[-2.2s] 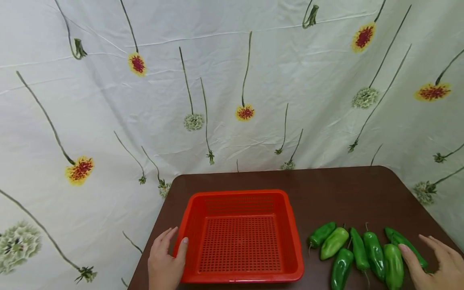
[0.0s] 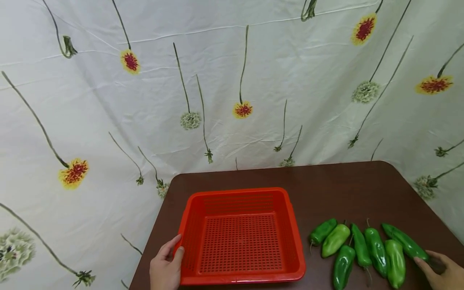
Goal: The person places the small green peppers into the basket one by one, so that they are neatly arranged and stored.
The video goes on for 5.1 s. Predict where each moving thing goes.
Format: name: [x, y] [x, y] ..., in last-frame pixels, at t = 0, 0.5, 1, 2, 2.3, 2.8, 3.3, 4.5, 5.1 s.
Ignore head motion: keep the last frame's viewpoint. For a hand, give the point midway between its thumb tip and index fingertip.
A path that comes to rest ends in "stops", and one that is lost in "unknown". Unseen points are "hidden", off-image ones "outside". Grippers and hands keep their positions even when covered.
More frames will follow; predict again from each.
dark green pepper: [405, 242] [405, 243] [412, 232] [328, 167] [292, 165] [261, 170] [243, 175] [221, 201] [219, 208]
right hand: [414, 254] [418, 254] [421, 237] [337, 172] [300, 168] [269, 172] [251, 175] [226, 199] [223, 207]

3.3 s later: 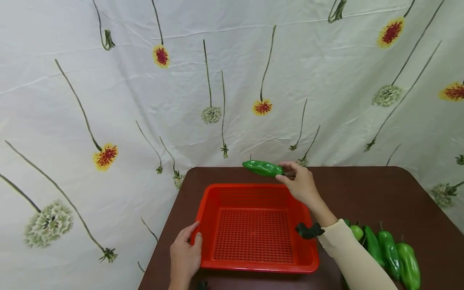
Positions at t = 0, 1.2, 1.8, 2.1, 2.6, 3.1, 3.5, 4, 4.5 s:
dark green pepper: [263, 168] [238, 193] [236, 200] [236, 204] [237, 208] [235, 212] stops
right hand: [268, 171] [242, 193] [238, 200] [238, 203] [238, 207] [237, 209] [237, 209] [235, 207] [233, 201]

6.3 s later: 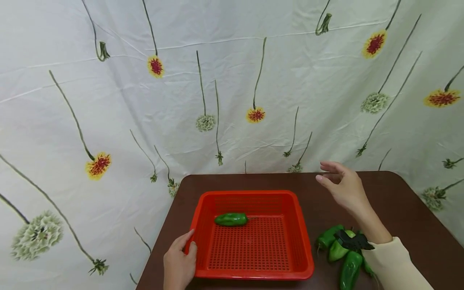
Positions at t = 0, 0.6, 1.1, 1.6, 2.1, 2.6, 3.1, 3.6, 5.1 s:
light green pepper: [402, 266] [402, 266] [402, 266] [402, 266] [402, 266] [402, 266] [402, 266] [402, 267] [399, 237]
right hand: [308, 169] [339, 178] [358, 191] [384, 208] [393, 228] [387, 239] [383, 245] [385, 246] [383, 215]

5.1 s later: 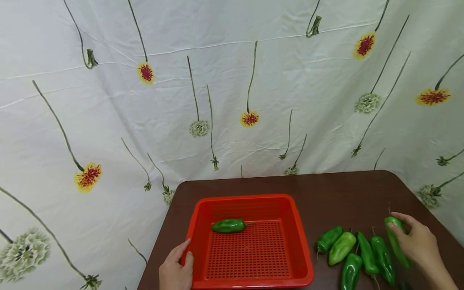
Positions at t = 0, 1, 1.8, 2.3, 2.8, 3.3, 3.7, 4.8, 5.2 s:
light green pepper: [398, 241] [361, 200] [315, 190] [287, 194] [267, 199] [245, 204] [239, 210] [230, 232] [229, 236]
right hand: [380, 216] [341, 181] [294, 175] [267, 182] [248, 186] [225, 193] [216, 202] [207, 231] [206, 235]

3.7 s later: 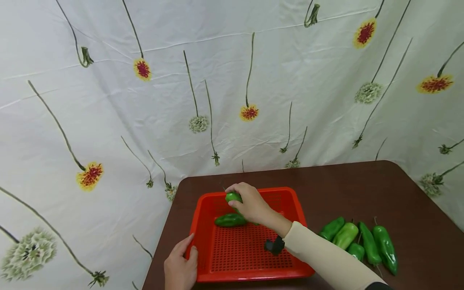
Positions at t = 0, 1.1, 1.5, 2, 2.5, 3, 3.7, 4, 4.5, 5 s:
light green pepper: [240, 205] [232, 226] [231, 231] [233, 231] [233, 231] [234, 231] [235, 232] stops
right hand: [217, 198] [209, 226] [209, 231] [211, 233] [212, 232] [213, 231] [214, 229] [215, 225] [217, 211] [219, 210]

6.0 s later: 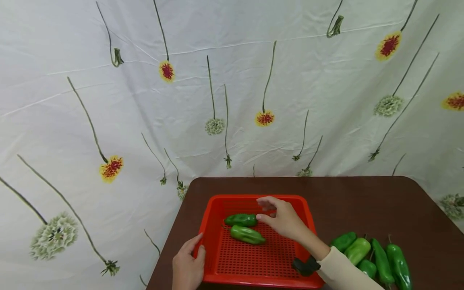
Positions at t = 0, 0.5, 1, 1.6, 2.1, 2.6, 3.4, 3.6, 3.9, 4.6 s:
right hand: [247, 209] [264, 202] [293, 201] [318, 208] [346, 207] [374, 215] [396, 246] [394, 252] [391, 259] [389, 261]

